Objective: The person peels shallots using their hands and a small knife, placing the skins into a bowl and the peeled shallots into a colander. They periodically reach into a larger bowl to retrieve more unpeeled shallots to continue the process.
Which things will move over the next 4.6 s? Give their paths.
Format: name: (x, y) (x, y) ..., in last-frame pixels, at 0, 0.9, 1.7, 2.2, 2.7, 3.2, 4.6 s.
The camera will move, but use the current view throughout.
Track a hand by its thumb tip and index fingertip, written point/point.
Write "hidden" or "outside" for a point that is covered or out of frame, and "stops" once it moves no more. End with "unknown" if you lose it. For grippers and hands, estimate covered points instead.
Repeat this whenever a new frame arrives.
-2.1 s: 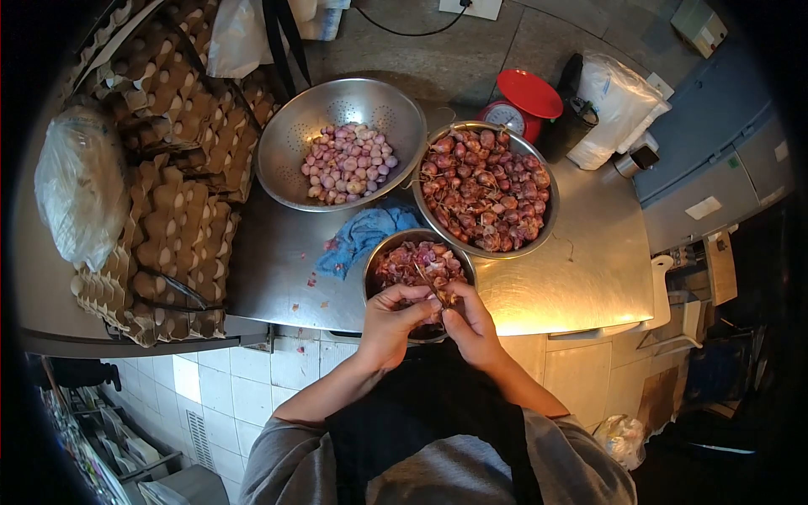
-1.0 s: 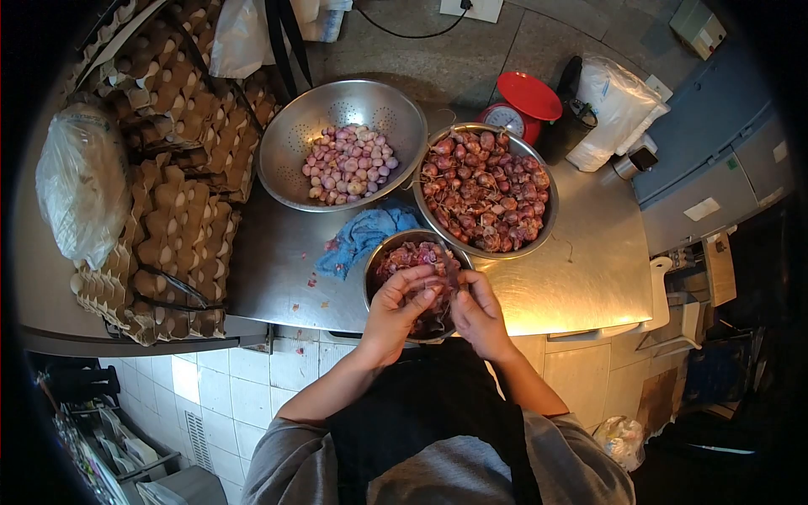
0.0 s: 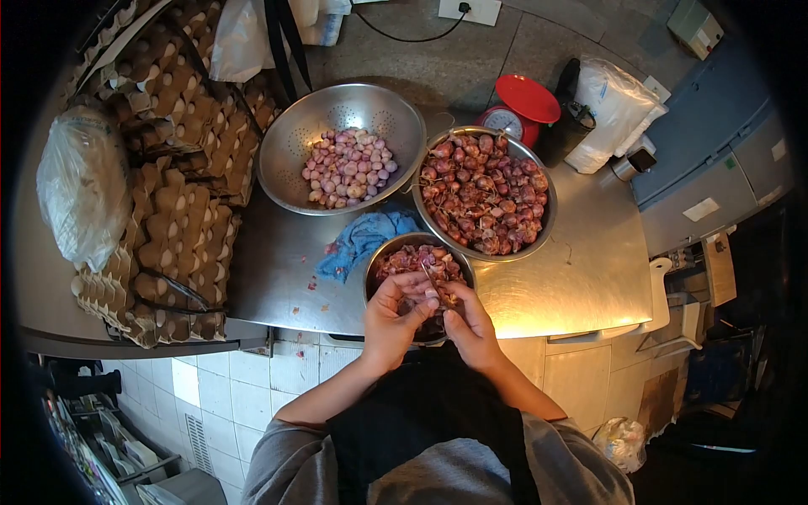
small paring knife: (436, 287) (456, 266) (441, 281) (441, 281) (448, 278) (438, 278) (442, 280)
left hand: (435, 302)/(425, 280) (432, 298)/(430, 270) (432, 294)/(410, 255) (435, 292)/(406, 258) (432, 287)/(411, 258) (429, 287)/(409, 260) (427, 288)/(416, 266)
right hand: (445, 315)/(444, 286) (463, 296)/(463, 261) (456, 310)/(446, 280) (453, 308)/(449, 278) (459, 305)/(449, 276) (451, 307)/(441, 278) (453, 309)/(445, 281)

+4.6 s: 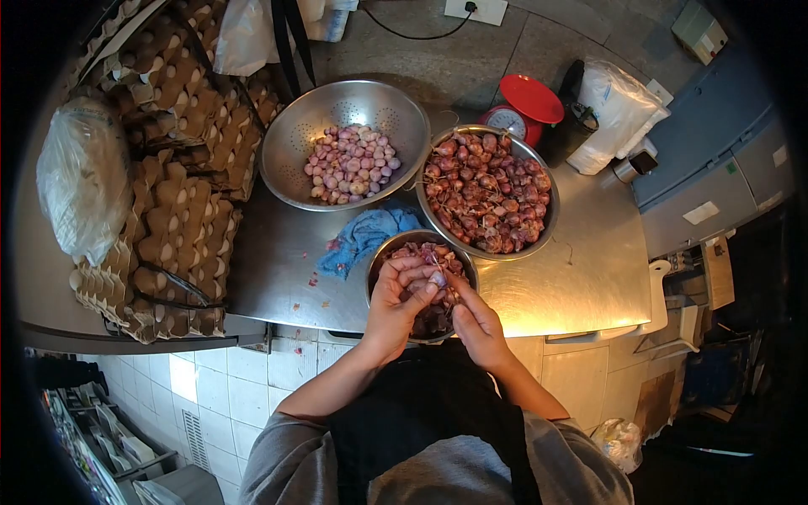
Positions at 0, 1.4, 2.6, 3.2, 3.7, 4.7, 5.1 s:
small paring knife: (446, 278) (448, 274) (455, 263) (442, 278) (459, 265) (454, 270) (438, 275)
right hand: (457, 307)/(448, 279) (458, 299)/(447, 274) (467, 287)/(457, 265) (455, 304)/(447, 276) (465, 288)/(459, 263) (460, 296)/(456, 266) (452, 305)/(450, 273)

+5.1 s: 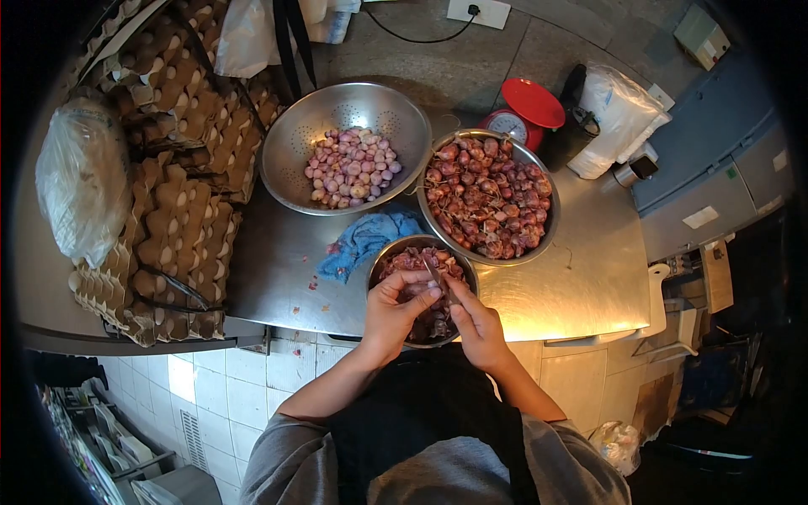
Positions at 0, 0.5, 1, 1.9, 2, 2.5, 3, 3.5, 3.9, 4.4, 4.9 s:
small paring knife: (439, 282) (455, 282) (445, 279) (450, 283) (458, 282) (437, 287) (457, 282) (446, 284) (444, 289) (440, 289) (456, 289)

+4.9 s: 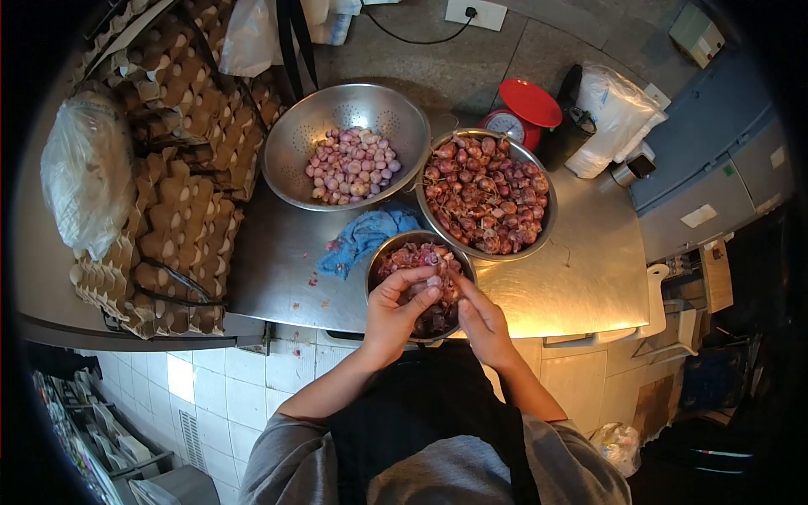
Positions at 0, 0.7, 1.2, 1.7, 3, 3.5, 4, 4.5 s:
small paring knife: (453, 282) (438, 281) (458, 263) (453, 277) (456, 276) (443, 274) (437, 281) (435, 274)
small purple shallot: hidden hidden hidden hidden (445, 274) (435, 287) (429, 275) (436, 284)
left hand: (434, 291)/(433, 273) (427, 287)/(428, 269) (420, 273)/(422, 259) (426, 159)/(428, 147) (442, 271)/(440, 263) (430, 296)/(429, 285) (417, 276)/(415, 267) (430, 289)/(429, 279)

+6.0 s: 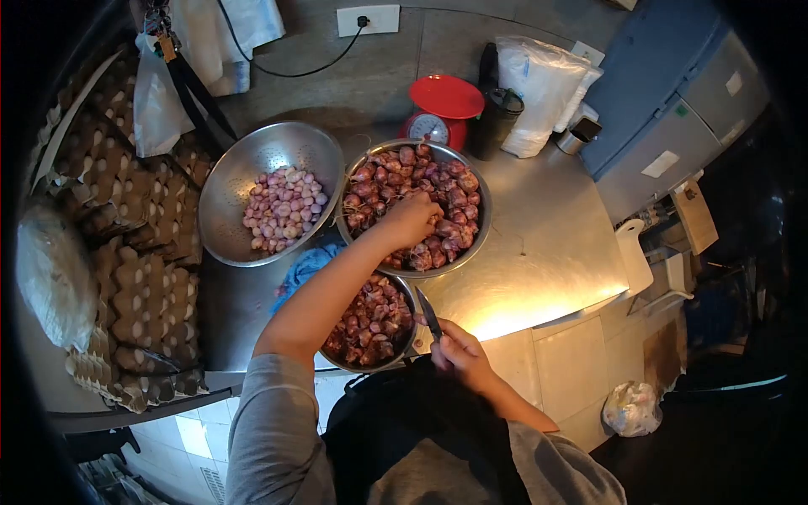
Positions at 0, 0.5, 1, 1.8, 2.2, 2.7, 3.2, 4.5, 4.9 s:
small paring knife: (429, 316) (383, 303) (363, 341) (350, 306) (347, 302) (380, 284) (363, 300) (363, 338) (369, 328)
reddish shallot: (432, 220) (350, 291) (333, 320) (350, 322) (351, 314) (342, 304) (348, 305) (338, 330) (341, 325)
left hand: (431, 229)/(438, 213) (337, 294)/(348, 269) (319, 326)/(322, 302) (347, 335)/(340, 310) (349, 322)/(342, 309) (328, 299)/(339, 292) (334, 302)/(338, 302) (337, 336)/(333, 307) (333, 325)/(340, 306)
right hand: (441, 339)/(422, 318) (394, 334)/(390, 293) (379, 362)/(371, 325) (366, 330)/(359, 311) (365, 326)/(357, 308) (396, 302)/(381, 293) (380, 326)/(368, 299) (385, 359)/(375, 331) (385, 351)/(377, 318)

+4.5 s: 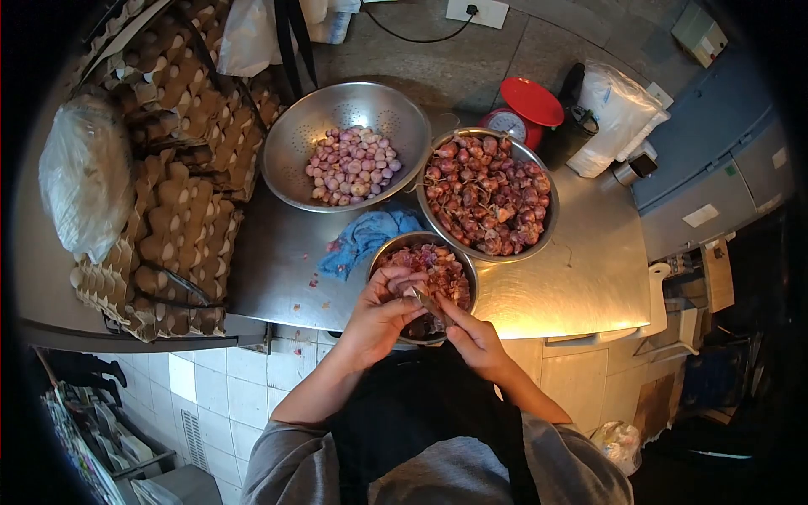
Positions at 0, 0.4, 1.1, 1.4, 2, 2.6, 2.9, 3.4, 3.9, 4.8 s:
small paring knife: (431, 306) (441, 297) (432, 295) (432, 283) (452, 266) (446, 283) (438, 289) (439, 291) (445, 283) (438, 280)
reddish shallot: (414, 292) (421, 286) (421, 295) (430, 291) (432, 285) (423, 289) (423, 293) (424, 292) (426, 292) (426, 284)
left hand: (413, 297)/(413, 268) (413, 284)/(423, 267) (423, 295)/(423, 276) (429, 299)/(427, 280) (434, 296)/(423, 262) (422, 293)/(422, 278) (425, 298)/(419, 284) (427, 300)/(420, 286) (426, 298)/(422, 286) (430, 297)/(414, 268)
right hand: (448, 330)/(443, 301) (452, 322)/(450, 288) (446, 322)/(450, 285) (446, 309)/(450, 281) (463, 290)/(456, 274) (457, 318)/(449, 286) (451, 319)/(449, 283) (452, 318)/(447, 286) (456, 313)/(448, 286) (454, 311)/(449, 279)

